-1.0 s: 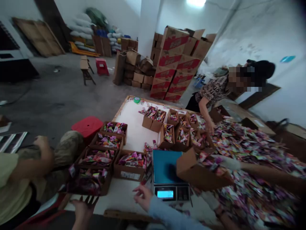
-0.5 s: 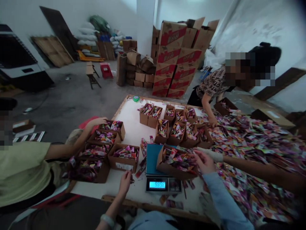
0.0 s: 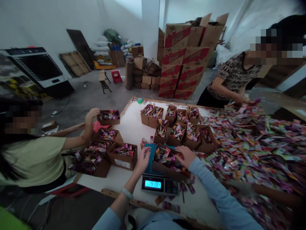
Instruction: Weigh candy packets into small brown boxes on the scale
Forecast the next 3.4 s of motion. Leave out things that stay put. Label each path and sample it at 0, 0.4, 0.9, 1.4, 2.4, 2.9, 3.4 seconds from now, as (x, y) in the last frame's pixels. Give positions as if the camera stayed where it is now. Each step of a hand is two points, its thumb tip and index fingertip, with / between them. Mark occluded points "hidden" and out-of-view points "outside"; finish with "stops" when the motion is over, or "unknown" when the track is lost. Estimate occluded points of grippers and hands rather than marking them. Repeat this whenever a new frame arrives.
small brown box of candy packets: (170, 163) (165, 161) (162, 160) (159, 158) (161, 164) stops
handful of candy packets: hidden hidden hidden hidden (184, 150) (156, 153) (153, 151)
left hand: (149, 151)/(150, 148) (158, 153)/(155, 150) (156, 151)/(153, 147) (151, 147)/(148, 149) (142, 150)/(143, 149) (156, 147)/(157, 143) unknown
right hand: (176, 155)/(174, 149) (170, 169)/(163, 155) (166, 161)/(160, 157) (165, 158)/(161, 157) (190, 149)/(190, 149) (157, 152)/(157, 150) (159, 149)/(157, 144)

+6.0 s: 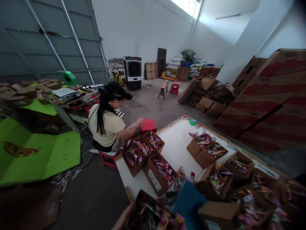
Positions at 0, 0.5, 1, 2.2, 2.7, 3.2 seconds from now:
small brown box of candy packets: (153, 215) (122, 159) (144, 147) hidden hidden hidden
small brown box of candy packets: (225, 216) (225, 216) (225, 216) (225, 216) (225, 216) outside
left hand: (136, 202)/(139, 203) (115, 156)/(119, 157) (137, 146)/(139, 148) (166, 201)/(164, 198) (180, 195)/(176, 192) (185, 203)/(186, 204)

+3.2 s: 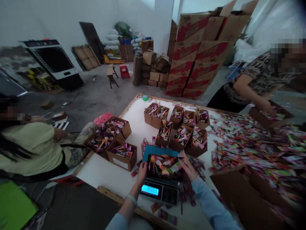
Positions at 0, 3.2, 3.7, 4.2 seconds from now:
small brown box of candy packets: (165, 167) (89, 161) stops

